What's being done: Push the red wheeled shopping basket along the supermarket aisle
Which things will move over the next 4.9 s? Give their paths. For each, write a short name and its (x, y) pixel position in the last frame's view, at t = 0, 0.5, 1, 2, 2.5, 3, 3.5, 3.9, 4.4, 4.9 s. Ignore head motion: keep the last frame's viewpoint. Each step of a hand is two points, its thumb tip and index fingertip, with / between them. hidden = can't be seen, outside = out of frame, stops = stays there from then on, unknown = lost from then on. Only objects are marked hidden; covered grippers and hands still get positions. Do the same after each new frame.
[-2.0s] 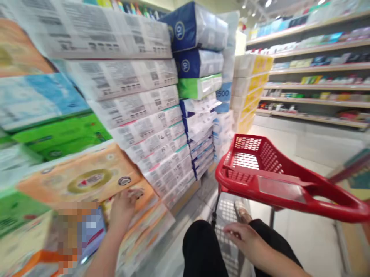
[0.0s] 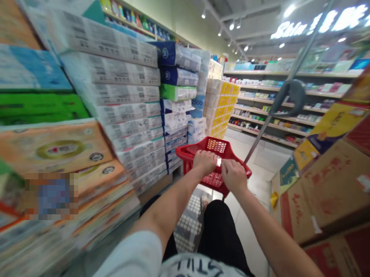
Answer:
red wheeled shopping basket: (213, 160) (277, 257) (214, 163) (219, 158) (219, 158) (218, 159) (219, 161) (220, 161) (219, 160) (218, 158)
crumpled white wipe: (223, 162) (223, 164) (222, 166) (222, 158) (222, 164) (228, 170) (219, 164) (217, 165) (211, 168) (213, 163)
right hand: (224, 166)/(222, 163) (223, 168)/(221, 159) (220, 171)/(222, 161) (222, 164)/(221, 158) (225, 170)/(223, 161) (231, 178)/(226, 171) (218, 169)/(215, 160) (214, 171)/(211, 163) (216, 166)/(213, 160) (215, 169)/(210, 161)

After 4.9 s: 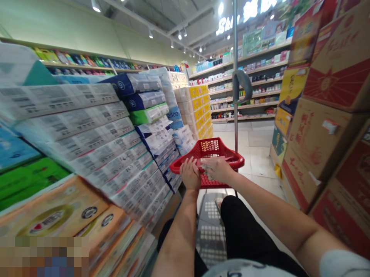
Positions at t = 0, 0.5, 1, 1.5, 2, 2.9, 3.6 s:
red wheeled shopping basket: (209, 158) (208, 161) (207, 162) (204, 157) (207, 158) (202, 163) (203, 167)
crumpled white wipe: (205, 166) (210, 166) (216, 169) (210, 164) (208, 163) (202, 172) (200, 180)
left hand: (194, 166)/(197, 160) (195, 166)/(197, 161) (194, 166)/(197, 160) (192, 158)/(195, 152) (189, 156)/(193, 152) (190, 168)/(197, 161) (190, 173)/(196, 168)
right hand: (208, 170)/(201, 166) (212, 166)/(209, 158) (219, 168)/(216, 160) (211, 163)/(210, 155) (210, 161)/(209, 156) (201, 169)/(201, 167) (203, 180)/(200, 173)

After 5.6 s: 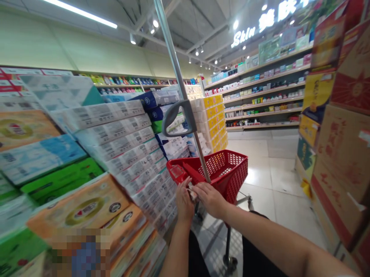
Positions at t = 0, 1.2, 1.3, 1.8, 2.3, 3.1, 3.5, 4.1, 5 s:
crumpled white wipe: (192, 191) (204, 187) (207, 190) (209, 192) (208, 190) (216, 190) (214, 189) hidden hidden

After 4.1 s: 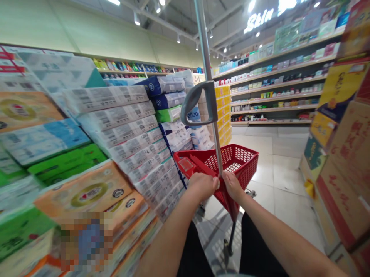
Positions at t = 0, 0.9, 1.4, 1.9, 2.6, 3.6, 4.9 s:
red wheeled shopping basket: (224, 169) (228, 168) (233, 170) (241, 178) stops
crumpled white wipe: hidden hidden hidden (210, 181) (210, 180) hidden (197, 178)
left hand: (218, 180)/(211, 186) (217, 178)/(213, 183) (211, 176)/(208, 178) (209, 177)/(207, 178) (209, 179)/(209, 176) (206, 174)/(205, 177) (200, 180)/(200, 176)
right hand: (223, 173)/(220, 180) (224, 172)/(221, 179) (217, 172)/(214, 178) (213, 175)/(211, 179) (213, 174)/(212, 177) (214, 179)/(213, 171) (210, 186)/(207, 174)

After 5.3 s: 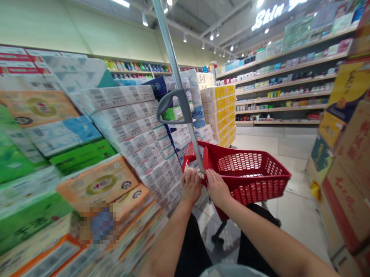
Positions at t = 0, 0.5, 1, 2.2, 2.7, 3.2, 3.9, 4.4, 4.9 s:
crumpled white wipe: (197, 173) (197, 171) (193, 159) (196, 158) (195, 154) (197, 146) (205, 159) (209, 174) (209, 177)
left hand: (199, 176)/(199, 171) (196, 174)/(198, 166) (196, 171)/(198, 170) (201, 174)/(197, 162) (202, 174)/(197, 161) (203, 172)/(199, 160) (205, 164)/(205, 157) (202, 163)/(200, 155) (202, 163)/(200, 154)
right hand: (210, 183)/(206, 171) (204, 188)/(200, 173) (198, 164)/(192, 160) (200, 159)/(195, 149) (201, 159)/(195, 150) (201, 159)/(196, 148) (211, 169)/(206, 161) (213, 176)/(206, 170) (212, 180)/(208, 178)

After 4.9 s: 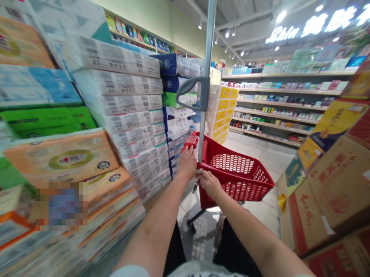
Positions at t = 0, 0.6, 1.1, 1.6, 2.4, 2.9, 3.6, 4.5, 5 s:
crumpled white wipe: (199, 174) (203, 174) (203, 169) (203, 168) (201, 164) (200, 164) (206, 160) (204, 127) (201, 137)
left hand: (196, 158)/(195, 149) (199, 159)/(198, 151) (199, 160)/(200, 159) (199, 159)/(198, 159) (195, 159)/(195, 150) (195, 163)/(197, 158) stops
right hand: (202, 178)/(198, 175) (205, 176)/(201, 174) (205, 173)/(201, 169) (204, 170)/(201, 166) (201, 162)/(197, 157) (200, 169)/(201, 158) (209, 163)/(203, 158) (210, 138)/(204, 128) (207, 144)/(203, 132)

